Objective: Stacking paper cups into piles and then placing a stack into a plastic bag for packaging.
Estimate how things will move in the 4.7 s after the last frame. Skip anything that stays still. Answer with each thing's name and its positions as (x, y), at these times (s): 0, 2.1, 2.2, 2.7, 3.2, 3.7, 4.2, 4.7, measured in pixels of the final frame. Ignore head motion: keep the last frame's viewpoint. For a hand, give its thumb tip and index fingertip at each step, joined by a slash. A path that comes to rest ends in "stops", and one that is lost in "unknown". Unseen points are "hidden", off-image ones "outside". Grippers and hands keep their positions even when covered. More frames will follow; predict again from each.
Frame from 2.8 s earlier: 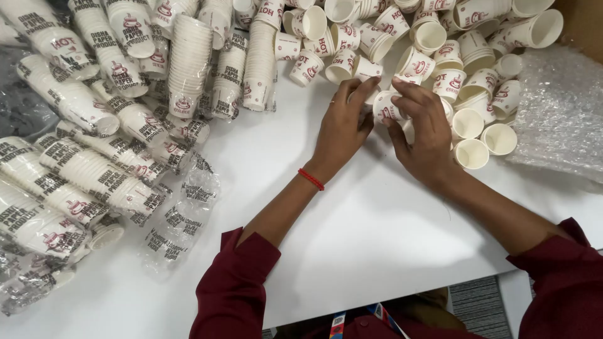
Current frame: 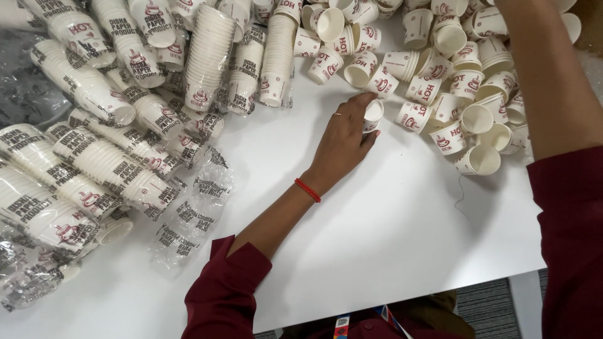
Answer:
stack of white printed paper cups: (372, 113) (367, 112) (367, 113) (372, 121) (281, 172) (288, 187) (311, 199) (312, 218)
tall stack of nested paper cups: hidden hidden (402, 30) (374, 114) hidden hidden hidden hidden
short stack of nested paper cups: (402, 64) (402, 64) (402, 64) (402, 64) (402, 64) (387, 67) (333, 147) (321, 190)
left hand: (376, 133)/(372, 93) (372, 132)/(361, 86) (373, 133)/(359, 85) (379, 144)/(365, 93) (272, 171)/(289, 148) (276, 180)/(301, 160) (320, 201)/(317, 176) (310, 201)/(322, 187)

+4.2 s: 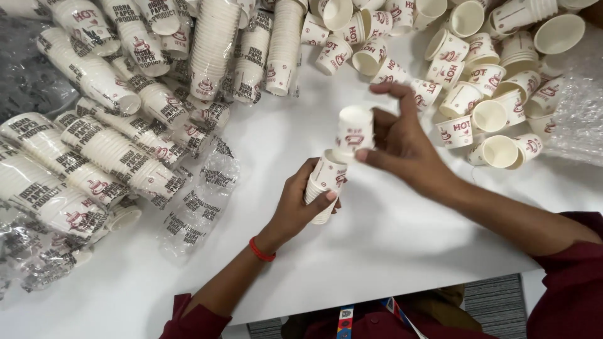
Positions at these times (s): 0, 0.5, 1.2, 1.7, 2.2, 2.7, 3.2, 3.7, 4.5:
stack of white printed paper cups: (324, 186) (324, 205) (310, 203) (278, 177) (325, 213) (323, 212) (324, 211) (302, 191) (326, 198)
short stack of nested paper cups: (353, 132) (337, 183) hidden hidden hidden hidden hidden hidden hidden
white paper cup with red print: hidden hidden (370, 133) (338, 161) (342, 157) stops
white paper cup with red print: hidden hidden hidden hidden hidden (346, 204) (343, 206) (362, 153) (342, 150)
left hand: (333, 188)/(331, 163) (323, 188)/(335, 175) (309, 184)/(332, 180) (255, 158)/(295, 152) (335, 232)/(338, 207) (331, 227)/(336, 207) (334, 224)/(337, 203) (298, 183)/(319, 179) (326, 203)/(329, 187)
right hand: (363, 151)/(377, 92) (338, 191)/(322, 151) (371, 144)/(368, 120) (337, 177)/(332, 154) (344, 227)/(338, 196) (353, 218)/(355, 189) (349, 224)/(348, 193) (371, 162)/(378, 133) (345, 189)/(344, 155)

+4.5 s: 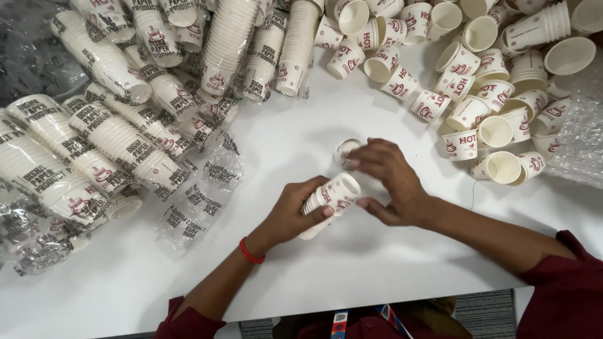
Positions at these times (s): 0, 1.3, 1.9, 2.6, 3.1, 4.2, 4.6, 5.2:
stack of white printed paper cups: (330, 200) (331, 207) (334, 214) (339, 217) (339, 217) (340, 213) (334, 212) (345, 221)
white paper cup with red print: hidden hidden hidden hidden hidden hidden (377, 196) (351, 157)
left hand: (330, 205)/(333, 189) (338, 208)/(339, 194) (343, 230)/(345, 201) (346, 238)/(348, 209) (348, 234)/(346, 208) (347, 231)/(346, 207) (345, 228)/(341, 207) (349, 237)/(348, 213)
right hand: (350, 192)/(352, 157) (356, 189)/(351, 166) (350, 223)/(341, 199) (350, 237)/(354, 203) (353, 232)/(357, 200) (353, 229)/(354, 198) (375, 208)/(381, 181) (352, 177)/(338, 150)

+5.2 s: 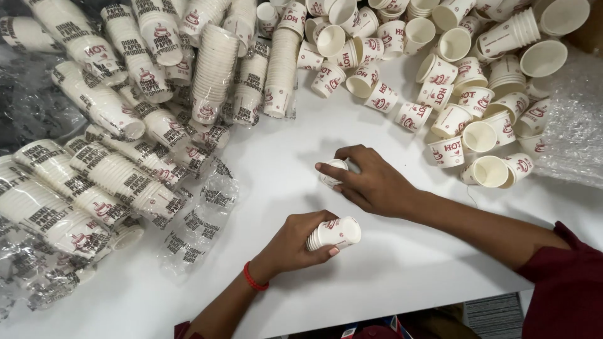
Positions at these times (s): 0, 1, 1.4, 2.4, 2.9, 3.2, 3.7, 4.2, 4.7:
stack of white printed paper cups: (334, 234) (331, 231) (333, 230) (297, 209) (307, 215) (321, 231) (319, 227) (323, 224) (313, 227)
white paper cup with red print: hidden hidden hidden (361, 153) (334, 171) (334, 171) (334, 171) hidden hidden
white paper cup with red print: hidden hidden hidden hidden hidden hidden (335, 222) (335, 172) (331, 174)
left hand: (339, 250)/(337, 227) (337, 249)/(337, 220) (338, 245)/(338, 223) (288, 200)/(312, 197) (307, 218)/(318, 202) (338, 250)/(333, 218) (333, 244)/(335, 207) (333, 236)/(333, 210) (331, 236)/(330, 213)
right hand: (338, 190)/(320, 167) (356, 245)/(338, 209) (473, 261)/(456, 262) (360, 170)/(372, 140) (345, 203)/(342, 181) (339, 240)/(327, 228) (344, 236)/(334, 221) (342, 188)/(339, 164) (339, 233)/(327, 215)

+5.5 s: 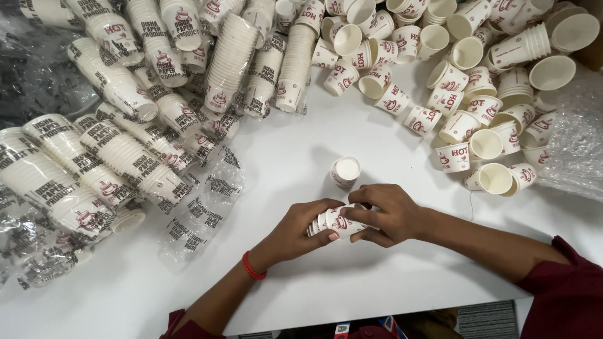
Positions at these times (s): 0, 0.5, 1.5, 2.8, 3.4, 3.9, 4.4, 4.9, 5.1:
stack of white printed paper cups: (325, 224) (331, 222) (331, 229) (337, 218) (335, 220) stops
white paper cup with red print: (347, 219) (366, 173) (350, 172) hidden hidden hidden hidden hidden hidden
white paper cup with red print: hidden hidden hidden hidden hidden hidden (412, 168) (356, 171) (353, 173)
right hand: (349, 240)/(345, 212) (362, 190)/(373, 159) (349, 232)/(344, 219) (365, 182)/(378, 154) (353, 226)/(349, 196) (347, 240)/(348, 213) (398, 184)/(426, 155) (356, 189)/(354, 157) (350, 192)/(349, 153)

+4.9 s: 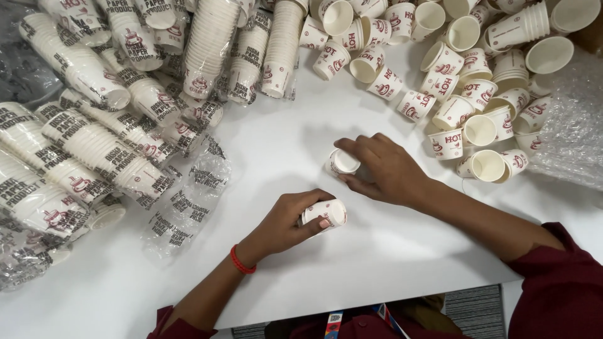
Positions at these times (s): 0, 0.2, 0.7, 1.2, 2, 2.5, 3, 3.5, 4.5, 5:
white paper cup with red print: (345, 160) (342, 161) (331, 158) (331, 158) (331, 158) hidden hidden hidden hidden hidden
white paper cup with red print: hidden hidden hidden hidden (353, 196) (344, 159) (332, 161) (332, 161) (332, 161) hidden
white paper cup with red print: hidden hidden hidden hidden hidden hidden hidden hidden (375, 162) (351, 162)
right hand: (345, 178)/(342, 145) (339, 181)/(337, 140) (348, 187)/(347, 152) (335, 231)/(337, 205) (352, 210)/(366, 182) (353, 171)/(352, 142) (339, 202)/(336, 172) (328, 235)/(325, 205) (363, 175)/(387, 145) (341, 177)/(352, 142)

